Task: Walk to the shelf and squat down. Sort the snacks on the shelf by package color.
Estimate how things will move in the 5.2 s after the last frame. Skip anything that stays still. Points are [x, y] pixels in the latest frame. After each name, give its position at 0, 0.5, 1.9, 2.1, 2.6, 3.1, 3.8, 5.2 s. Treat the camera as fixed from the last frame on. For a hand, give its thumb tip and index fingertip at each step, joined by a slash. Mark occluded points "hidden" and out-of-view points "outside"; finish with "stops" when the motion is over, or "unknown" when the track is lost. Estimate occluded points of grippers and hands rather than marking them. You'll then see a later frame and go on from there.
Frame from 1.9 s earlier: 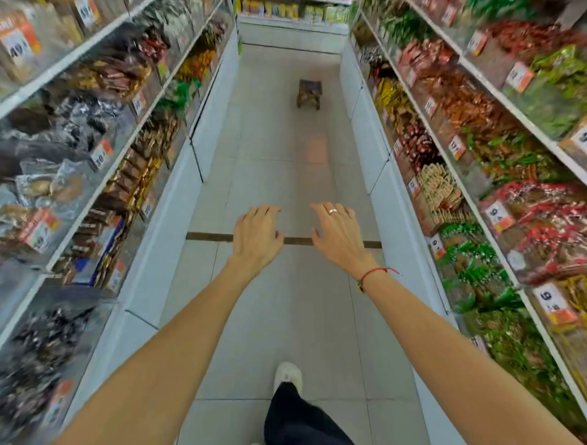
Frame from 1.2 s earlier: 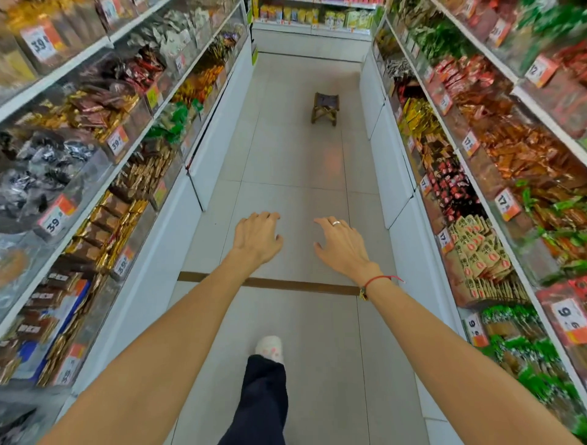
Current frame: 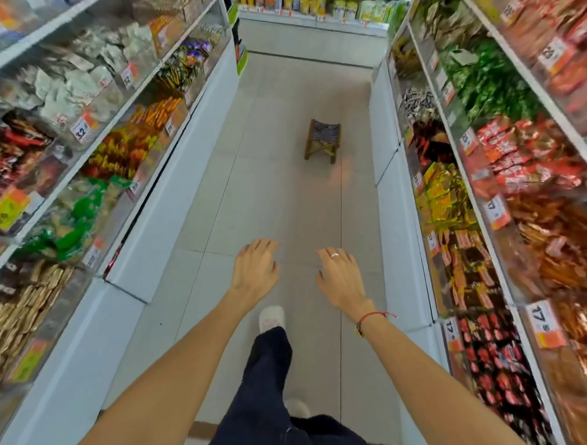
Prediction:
left hand: [271, 261]/[277, 242] [274, 147]/[275, 133] [307, 12]/[310, 8] [316, 10]/[319, 7] [372, 8]/[378, 8] [399, 28]/[404, 31] [400, 83]/[402, 88] [399, 88]/[402, 90]
right hand: [325, 271]/[319, 255] [320, 146]/[316, 136] [332, 20]/[332, 18] [342, 17]/[343, 16] [382, 24]/[386, 25] [403, 47]/[406, 51] [402, 94]/[411, 95] [400, 100]/[410, 96]

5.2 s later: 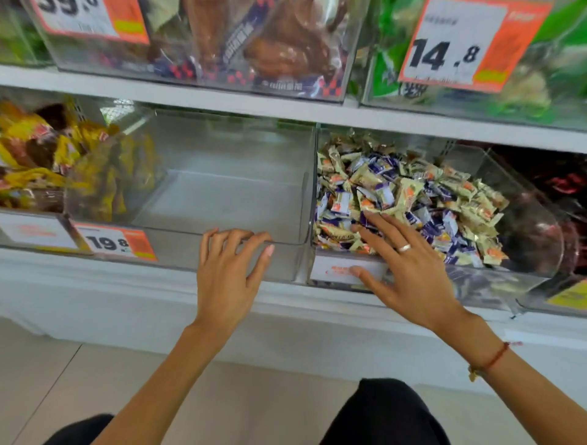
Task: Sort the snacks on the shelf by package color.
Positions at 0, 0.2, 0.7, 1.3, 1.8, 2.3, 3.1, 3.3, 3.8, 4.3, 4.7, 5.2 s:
purple wrapped candy: hidden hidden hidden hidden [295, 201] [284, 208] [269, 218] stops
purple wrapped candy: hidden hidden hidden hidden [380, 188] [347, 194] [226, 247] stops
purple wrapped candy: hidden hidden hidden hidden hidden hidden hidden hidden hidden [411, 216] [395, 194] [267, 180]
purple wrapped candy: hidden hidden hidden hidden hidden hidden hidden hidden hidden [439, 218] [443, 216] [343, 194]
left hand: [265, 245]/[264, 237] [264, 246]/[264, 237] [312, 251]/[308, 229] [353, 203]/[355, 192] [309, 208]/[321, 190] [256, 213]/[270, 204] [394, 222]/[410, 207] [416, 225]/[434, 207] [409, 216]/[424, 205] [419, 226]/[413, 202] [411, 210]/[404, 175] [277, 183]/[269, 171]
right hand: [356, 263]/[357, 224] [366, 264]/[360, 225] [411, 270]/[401, 244] [376, 221]/[378, 204] [386, 193]/[391, 174] [341, 201]/[335, 186] [455, 206]/[446, 191] [444, 228]/[441, 207] [482, 217]/[487, 202] [431, 231]/[431, 199] [431, 224]/[439, 214] [328, 208]/[326, 182]

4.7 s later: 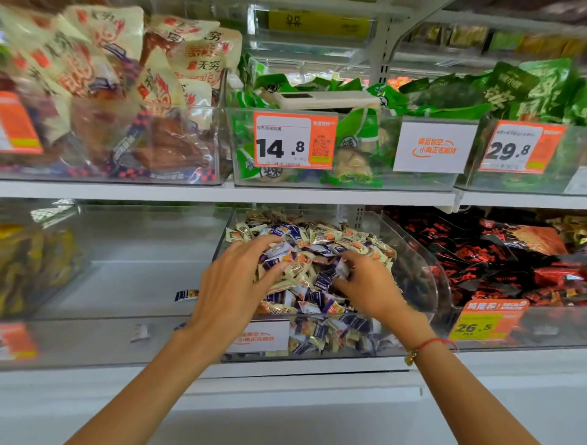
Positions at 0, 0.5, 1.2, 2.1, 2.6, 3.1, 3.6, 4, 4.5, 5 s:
clear plastic bin of mixed candies: [321, 284] [321, 284] [321, 284] [321, 284] [321, 284] [321, 284] [321, 284] [321, 284] [315, 287] [319, 304]
purple wrapped candy: [275, 252] [160, 254] hidden hidden hidden hidden hidden hidden hidden hidden
purple wrapped candy: [341, 269] [232, 258] hidden hidden hidden hidden hidden hidden hidden hidden
purple wrapped candy: hidden hidden hidden hidden [310, 265] [135, 263] hidden hidden hidden hidden
purple wrapped candy: hidden hidden hidden [359, 258] [351, 259] [181, 270] hidden hidden hidden hidden
left hand: [289, 264]/[282, 235] [169, 255]/[163, 246] [248, 259]/[263, 247] [313, 270]/[318, 259] [322, 269]/[317, 264] [143, 264]/[143, 258] [209, 274]/[219, 262] [269, 340]/[263, 313] [273, 329]/[266, 313] [269, 350]/[260, 331]
right hand: [332, 278]/[338, 268] [219, 273]/[215, 249] [312, 259]/[305, 249] [356, 264]/[359, 250] [348, 265]/[351, 252] [182, 272]/[174, 262] [293, 286]/[284, 280] [355, 334]/[358, 310] [349, 321]/[358, 309] [357, 345]/[367, 330]

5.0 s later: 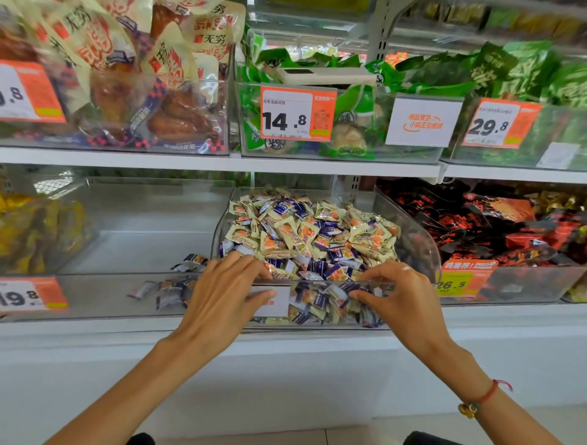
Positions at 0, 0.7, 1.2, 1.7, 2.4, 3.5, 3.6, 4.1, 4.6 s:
purple wrapped candy: hidden hidden hidden hidden hidden [269, 225] [266, 222] [248, 223] [227, 223]
purple wrapped candy: hidden hidden hidden hidden hidden hidden hidden [341, 226] [324, 241]
left hand: [274, 299]/[266, 284] [296, 242]/[302, 212] [283, 220]/[295, 216] [293, 223]/[286, 207] [161, 246]/[164, 227] [273, 228]/[282, 218] [271, 226]/[280, 214] [272, 250]/[278, 228] [237, 227]/[238, 216]
right hand: [349, 296]/[358, 283] [318, 245]/[323, 228] [320, 251]/[317, 236] [318, 227]/[323, 211] [190, 217]/[181, 200] [314, 241]/[308, 228] [320, 240]/[316, 231] [336, 229]/[330, 218] [312, 247]/[307, 236]

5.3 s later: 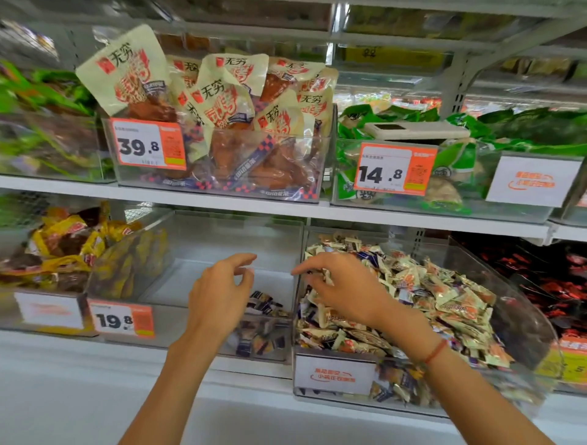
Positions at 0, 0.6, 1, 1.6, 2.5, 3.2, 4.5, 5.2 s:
purple wrapped candy: hidden hidden hidden [400, 306] [301, 283] hidden hidden hidden
purple wrapped candy: hidden hidden hidden hidden hidden hidden [435, 303] [422, 289]
left hand: [249, 267]/[256, 254] [405, 301]/[406, 288] [378, 290]/[378, 279] [402, 308]/[400, 294] [303, 291]/[299, 276] [246, 294]/[242, 276] [397, 330]/[398, 318] [351, 270]/[346, 269]
right hand: [309, 273]/[290, 272] [428, 308]/[401, 285] [404, 305]/[403, 297] [437, 321]/[412, 303] [405, 323]/[402, 316] [281, 283]/[271, 257] [441, 308]/[425, 290] [412, 297]/[407, 276]

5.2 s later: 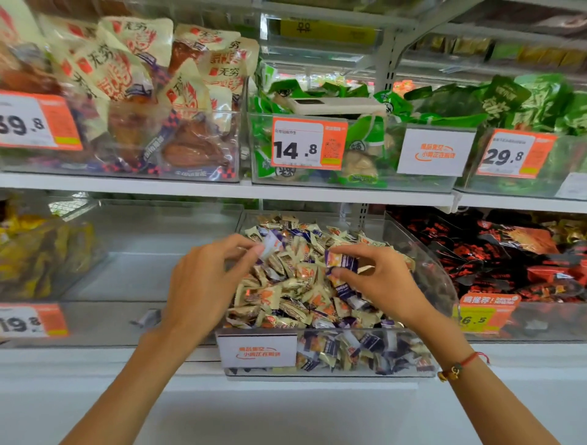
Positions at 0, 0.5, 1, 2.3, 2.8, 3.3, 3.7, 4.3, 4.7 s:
purple wrapped candy: [269, 244] [163, 261] hidden hidden hidden hidden hidden hidden hidden
purple wrapped candy: [341, 261] [192, 242] hidden hidden hidden hidden hidden hidden hidden
purple wrapped candy: hidden hidden hidden hidden [275, 253] [334, 249] [361, 252] [211, 241] hidden
purple wrapped candy: hidden hidden hidden hidden hidden hidden [282, 268] [158, 258] hidden
left hand: [264, 247]/[263, 247] [154, 255]/[155, 267] [223, 249]/[234, 242] [237, 252]/[236, 231] [238, 271]/[249, 263] [278, 277]/[282, 262] [287, 252]/[282, 267] [162, 250]/[162, 246] [186, 260]/[197, 241]
right hand: [332, 270]/[328, 250] [186, 249]/[182, 232] [330, 264]/[321, 261] [307, 247]/[297, 235] [279, 251]/[262, 240] [324, 254]/[330, 241] [355, 256]/[362, 243] [203, 250]/[204, 241] [220, 260]/[212, 254]

